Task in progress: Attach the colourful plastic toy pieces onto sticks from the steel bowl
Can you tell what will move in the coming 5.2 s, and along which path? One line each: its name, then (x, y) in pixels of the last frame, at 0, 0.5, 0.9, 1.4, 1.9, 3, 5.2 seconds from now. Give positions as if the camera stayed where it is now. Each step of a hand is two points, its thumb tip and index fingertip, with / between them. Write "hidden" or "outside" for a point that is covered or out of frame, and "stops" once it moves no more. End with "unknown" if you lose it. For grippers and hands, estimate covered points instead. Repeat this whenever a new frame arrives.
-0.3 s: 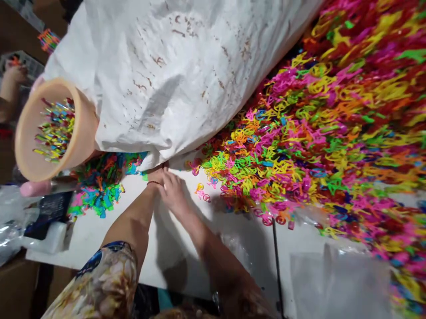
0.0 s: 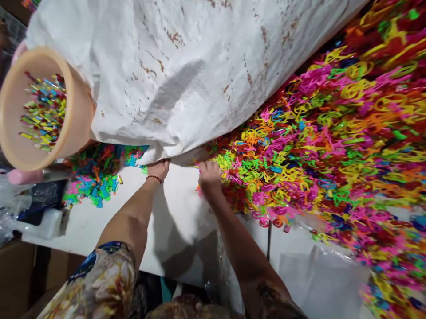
small yellow stick: hidden (194, 161) (189, 166) (182, 174) (175, 176) (161, 176) (194, 306)
left hand: (168, 157)/(166, 153) (168, 156)/(165, 151) (168, 157)/(166, 152) (168, 157)/(167, 152) (169, 158)/(169, 154) (168, 159)/(169, 153) (157, 283)/(169, 266)
right hand: (202, 169)/(199, 163) (221, 172)/(221, 164) (192, 167)/(194, 163) (183, 180)/(183, 176) (179, 180)/(178, 177) (167, 181)/(168, 172) (177, 290)/(184, 275)

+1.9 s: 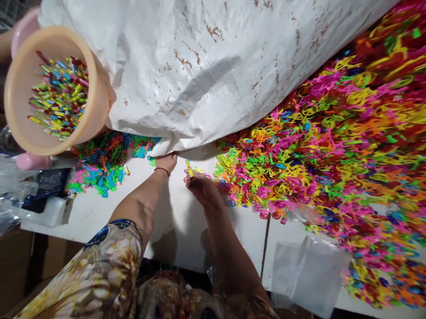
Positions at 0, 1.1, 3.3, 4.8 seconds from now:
small yellow stick: (189, 168) (176, 168) (209, 284) outside
pink and yellow plastic toy pieces: hidden hidden (194, 254) outside
left hand: (177, 152)/(176, 148) (176, 153)/(176, 147) (176, 265)/(182, 251) outside/(167, 298)
right hand: (192, 172)/(190, 170) (181, 172)/(181, 165) (192, 271)/(197, 259) outside/(175, 317)

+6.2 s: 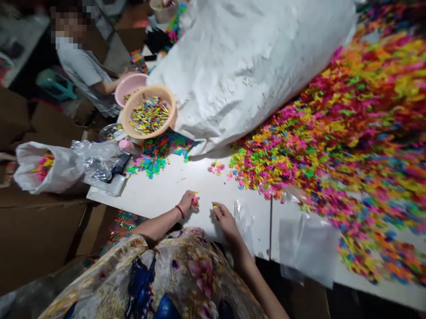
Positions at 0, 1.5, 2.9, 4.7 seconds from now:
small yellow stick: (215, 206) hidden hidden (151, 175)
pink and yellow plastic toy pieces: (195, 201) (98, 134) hidden (143, 172)
left hand: (198, 190)/(195, 196) (99, 130)/(98, 127) (155, 159)/(153, 158) (151, 173)/(152, 169)
right hand: (214, 206)/(212, 203) (204, 219)/(205, 219) (202, 234)/(200, 231) (184, 207)/(184, 210)

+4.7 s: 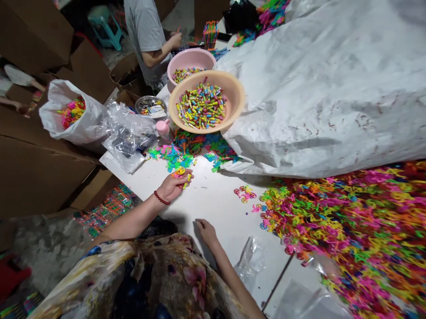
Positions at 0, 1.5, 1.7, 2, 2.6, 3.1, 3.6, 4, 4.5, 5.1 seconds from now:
small yellow stick: (188, 180) (167, 179) (169, 176) (171, 176) (170, 164) hidden hidden hidden hidden hidden
pink and yellow plastic toy pieces: (179, 173) (159, 177) (162, 174) (164, 173) (162, 160) (172, 149) (165, 188) stops
small yellow stick: hidden hidden hidden hidden (203, 167) (203, 169) (199, 168) (193, 168) (190, 170) (188, 164)
left hand: (189, 178)/(190, 173) (167, 178)/(170, 175) (168, 177)/(170, 173) (171, 177)/(172, 175) (172, 159)/(172, 164) (178, 150)/(178, 151) (172, 191)/(170, 192) (169, 192)/(168, 192) stops
right hand: (198, 221)/(195, 222) (198, 162)/(196, 159) unknown

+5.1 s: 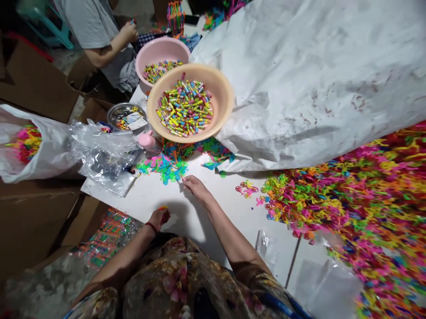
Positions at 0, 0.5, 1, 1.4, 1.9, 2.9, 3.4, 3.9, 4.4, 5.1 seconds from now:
pink and yellow plastic toy pieces: (164, 209) (166, 203) (178, 204) (189, 205) stops
small yellow stick: (184, 179) (197, 144) (184, 202) (195, 205) (199, 211) (199, 206) stops
blue and green plastic toy piece: hidden hidden hidden hidden (180, 168) (194, 196) (196, 197) (195, 196) (193, 191) (197, 194)
left hand: (168, 210)/(168, 210) (172, 202)/(170, 204) unknown
right hand: (181, 181)/(184, 182) (192, 142)/(190, 144) (185, 202)/(188, 201) (196, 204)/(195, 205) (201, 213)/(198, 210) (199, 208)/(196, 204) stops

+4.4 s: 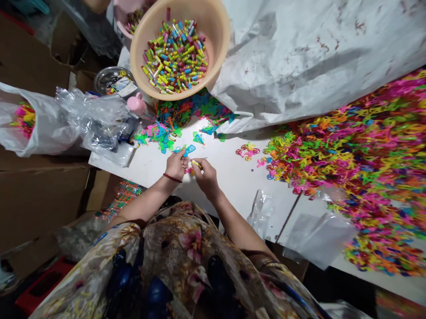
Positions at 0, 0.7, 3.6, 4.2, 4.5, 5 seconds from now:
small yellow stick: (196, 164) (194, 165) (175, 142) (187, 135) (194, 130) (192, 124)
blue and green plastic toy piece: (187, 151) (191, 153) (162, 156) stops
left hand: (186, 143)/(182, 156) (192, 148)/(186, 161) (162, 158)/(161, 158) (166, 160)/(155, 156) stops
right hand: (193, 164)/(191, 161) (194, 165)/(189, 162) (176, 145)/(173, 142) (172, 137)/(172, 136) (187, 128)/(188, 131) (183, 123)/(184, 124)

